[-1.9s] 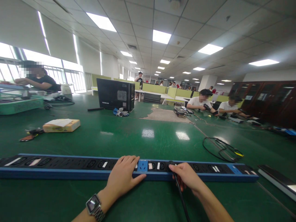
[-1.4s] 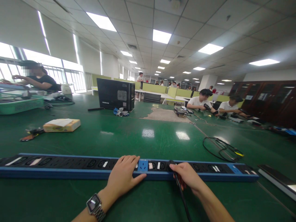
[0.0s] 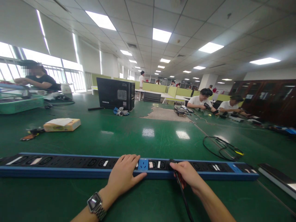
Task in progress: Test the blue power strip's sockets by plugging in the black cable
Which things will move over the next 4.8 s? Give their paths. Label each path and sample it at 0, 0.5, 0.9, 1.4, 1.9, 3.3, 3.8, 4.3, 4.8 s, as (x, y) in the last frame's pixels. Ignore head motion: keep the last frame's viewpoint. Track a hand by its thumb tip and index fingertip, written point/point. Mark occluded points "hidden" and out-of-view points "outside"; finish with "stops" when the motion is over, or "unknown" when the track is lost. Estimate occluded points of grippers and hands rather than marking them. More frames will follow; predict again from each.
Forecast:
black power cable with plug: (182, 190) (182, 190) (185, 189) (192, 184) (165, 197) (128, 180) (112, 206) (118, 201) (124, 198)
left hand: (145, 173)/(141, 157) (145, 173)/(141, 157) (145, 173)/(141, 157) (145, 173)/(141, 157) (148, 176)/(147, 174) (110, 142)/(107, 138) (143, 159)/(144, 158) (145, 160)/(144, 160) (146, 161)/(145, 161)
right hand: (170, 162)/(174, 176) (170, 162)/(175, 176) (174, 158)/(177, 171) (182, 152)/(181, 165) (156, 180)/(159, 188) (178, 170)/(187, 185) (161, 200)/(173, 207) (162, 200)/(174, 207) (163, 196)/(165, 198)

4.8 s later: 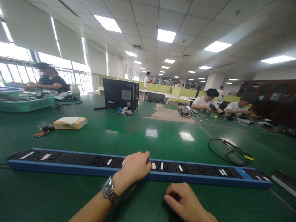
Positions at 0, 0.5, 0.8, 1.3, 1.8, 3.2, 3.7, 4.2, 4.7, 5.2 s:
black power cable with plug: (126, 197) (130, 194) (128, 195) (114, 195) (94, 198) (99, 194) (98, 198) (79, 201) outside (18, 192)
left hand: (149, 161)/(148, 162) (150, 162)/(150, 161) (149, 161)/(151, 161) (145, 145)/(144, 142) (118, 158)/(116, 158) (118, 155)/(114, 152) (117, 161)/(112, 159) (68, 150)/(59, 148) (58, 155)/(61, 152) (64, 152)/(67, 152)
right hand: (166, 198)/(168, 201) (166, 193)/(164, 172) (167, 196)/(163, 177) (164, 211)/(159, 191) (159, 219)/(156, 217) (163, 209)/(157, 202) (161, 213)/(159, 214) outside outside unknown

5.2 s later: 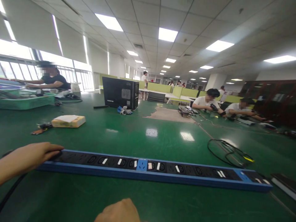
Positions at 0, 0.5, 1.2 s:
black power cable with plug: (11, 191) outside outside

